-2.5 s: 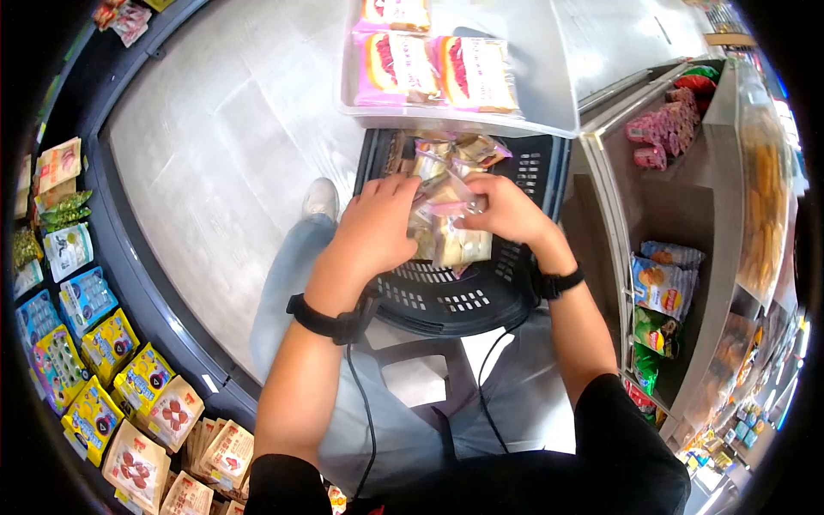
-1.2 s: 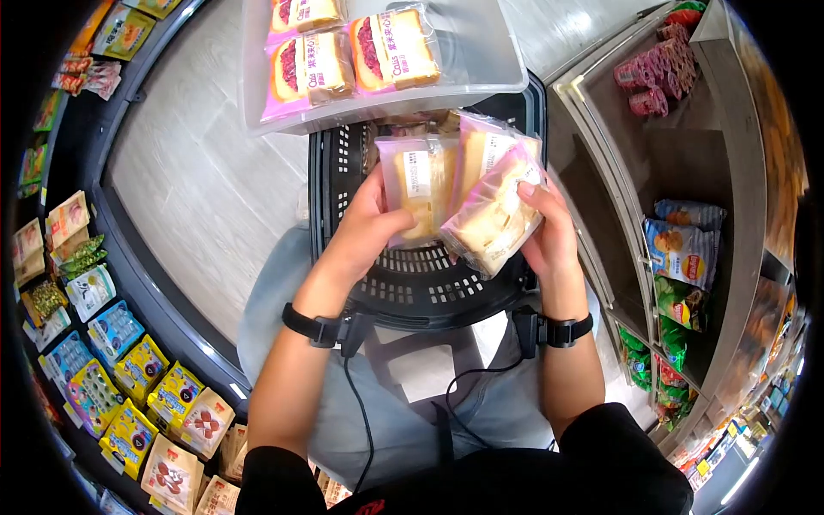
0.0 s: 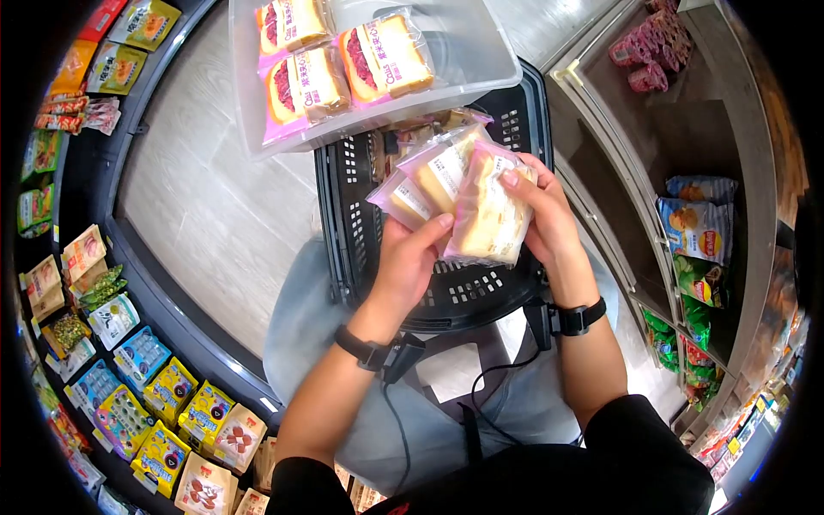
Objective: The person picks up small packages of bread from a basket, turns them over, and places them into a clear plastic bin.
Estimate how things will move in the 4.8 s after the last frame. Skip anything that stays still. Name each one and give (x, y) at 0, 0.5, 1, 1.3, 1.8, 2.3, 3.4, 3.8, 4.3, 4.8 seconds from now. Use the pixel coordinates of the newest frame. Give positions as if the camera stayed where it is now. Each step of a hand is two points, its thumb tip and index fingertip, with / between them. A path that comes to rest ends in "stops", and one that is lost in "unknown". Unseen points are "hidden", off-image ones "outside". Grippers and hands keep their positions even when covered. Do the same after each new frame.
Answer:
stack of pink-wrapped bread packs: (458, 196) (457, 204) (469, 221) (470, 220) (458, 225) (442, 209) (450, 209) (450, 204) (490, 195) outside
left hand: (450, 215)/(434, 175) (445, 210)/(439, 186) (459, 223)/(458, 208) (450, 216)/(450, 198) (472, 229)/(457, 191) (437, 209)/(437, 181) (416, 201)/(402, 172) (450, 217)/(401, 164) (389, 201)/(367, 145) (280, 162)/(262, 143)
right hand: (505, 172)/(501, 155) (485, 182)/(496, 144) (488, 178)/(493, 147) (490, 176)/(495, 147) (467, 188)/(487, 143) (488, 192)/(478, 152) (480, 188)/(459, 165) (465, 183)/(462, 161) (513, 202)/(535, 125) outside

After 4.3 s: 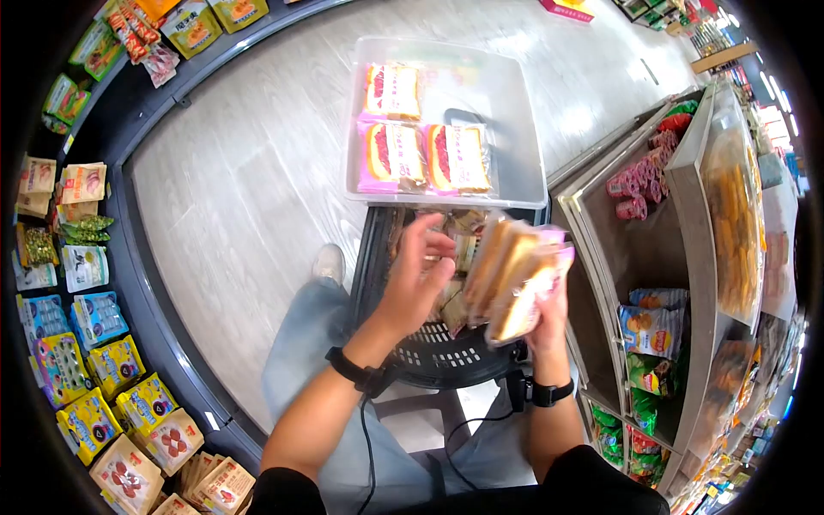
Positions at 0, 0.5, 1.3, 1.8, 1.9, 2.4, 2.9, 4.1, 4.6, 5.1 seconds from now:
stack of pink-wrapped bread packs: (515, 278) (471, 78) (447, 96) stops
pink-wrapped bread pack: hidden (451, 315) (451, 315) (451, 315) (451, 315) (451, 315) (449, 315) hidden hidden (429, 306)
left hand: (455, 265)/(443, 222) (374, 208)/(363, 187) (376, 205)/(363, 186) (376, 208)/(364, 185) (376, 210)/(364, 184) (377, 210)/(361, 180) (378, 225)/(376, 217) (383, 236)/(381, 233) (382, 235)/(380, 233) (389, 246)/(386, 244)
right hand: (531, 284)/(549, 238) (473, 64)/(485, 60) (449, 97)/(478, 89) (455, 156)/(457, 155) (475, 174)/(464, 183) (448, 266)/(453, 267) (445, 306)/(454, 303) (398, 288)/(410, 274) (404, 270)/(396, 272) (417, 284)/(424, 274)

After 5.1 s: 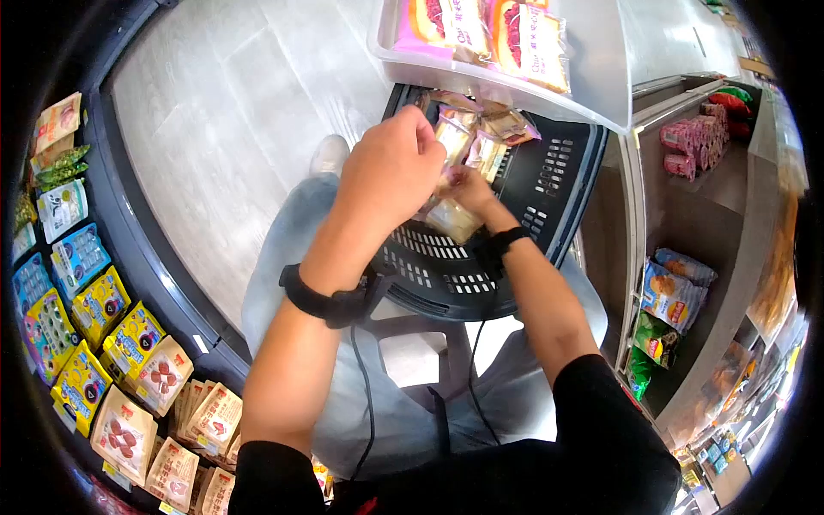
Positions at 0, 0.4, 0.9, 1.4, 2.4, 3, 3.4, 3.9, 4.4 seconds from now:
pink-wrapped bread pack: (453, 219) (571, 301) (620, 243) (627, 246) (636, 234) (668, 232) (645, 249) (631, 214) (628, 225)
pink-wrapped bread pack: hidden (527, 230) (557, 185) (541, 174) (524, 166) (535, 187) (532, 247) (537, 168) (521, 185)
pink-wrapped bread pack: hidden (487, 194) (496, 167) (504, 200) (495, 205) (495, 196) (482, 231) (491, 198) (472, 195)
left hand: (427, 138)/(420, 134) (471, 170)/(458, 142) (497, 178)/(495, 149) (521, 185)/(509, 163) (500, 174)/(501, 162) (514, 169)/(503, 153) (525, 224)/(515, 194) (496, 156)/(492, 144) (494, 179)/(483, 145)
right hand: (436, 190)/(445, 178) (532, 225)/(517, 199) (554, 188)/(544, 177) (547, 182)/(541, 165) (565, 165)/(563, 160) (604, 186)/(584, 177) (574, 202)/(556, 194) (580, 170)/(555, 163) (574, 183)/(562, 176)

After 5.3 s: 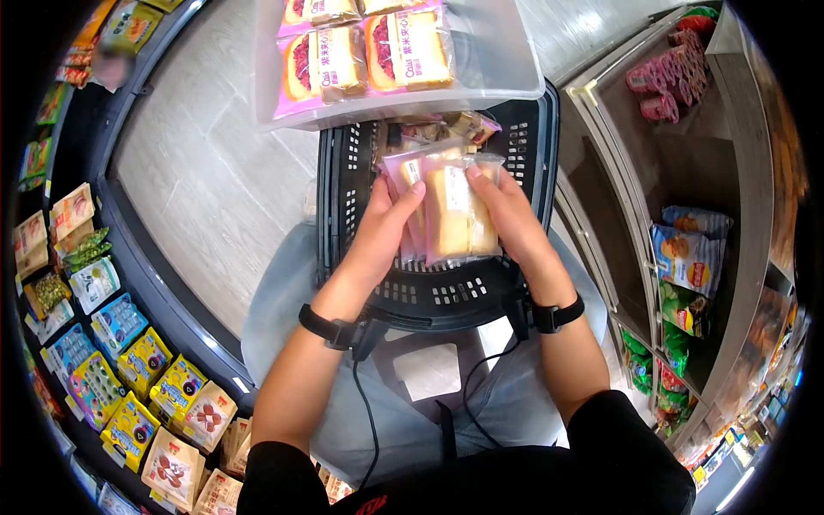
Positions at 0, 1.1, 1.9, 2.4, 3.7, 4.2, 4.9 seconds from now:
pink-wrapped bread pack: (461, 209) (431, 192) (465, 199) (512, 206) outside outside outside
pink-wrapped bread pack: (427, 193) hidden (426, 195) (404, 202) (245, 64) stops
pink-wrapped bread pack: (407, 206) hidden (404, 191) (377, 186) (298, 146) (298, 145) (303, 151)
left hand: (413, 178)/(420, 163) (415, 185)/(386, 161) (405, 181)/(414, 165) (374, 187)/(379, 151) (296, 168)/(285, 134) (298, 167)/(286, 133) (300, 170)/(291, 135)
right hand: (471, 164)/(461, 170) (448, 186)/(487, 137) (464, 180)/(456, 158) (515, 180)/(500, 134) outside outside (317, 8)/outside

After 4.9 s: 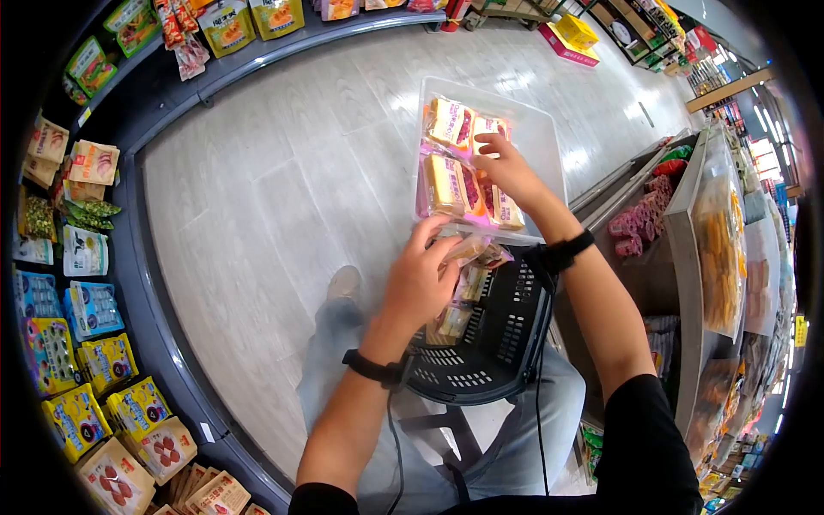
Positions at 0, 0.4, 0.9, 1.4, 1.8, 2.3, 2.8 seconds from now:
pink-wrapped bread pack: (463, 248) (466, 251) (470, 240) (492, 243) (496, 233) (465, 242) (454, 250)
left hand: (455, 259)/(459, 236) (453, 250)/(449, 228) (446, 247)/(448, 220) (439, 251)/(448, 216) (445, 248)/(453, 222) (451, 241)/(451, 216) (432, 242)/(450, 220)
right hand: (471, 152)/(477, 137) (508, 238)/(499, 216) (483, 258)/(488, 236) (501, 256)/(509, 229) (506, 247)/(514, 233) (456, 261)/(476, 237) (442, 267)/(478, 219)

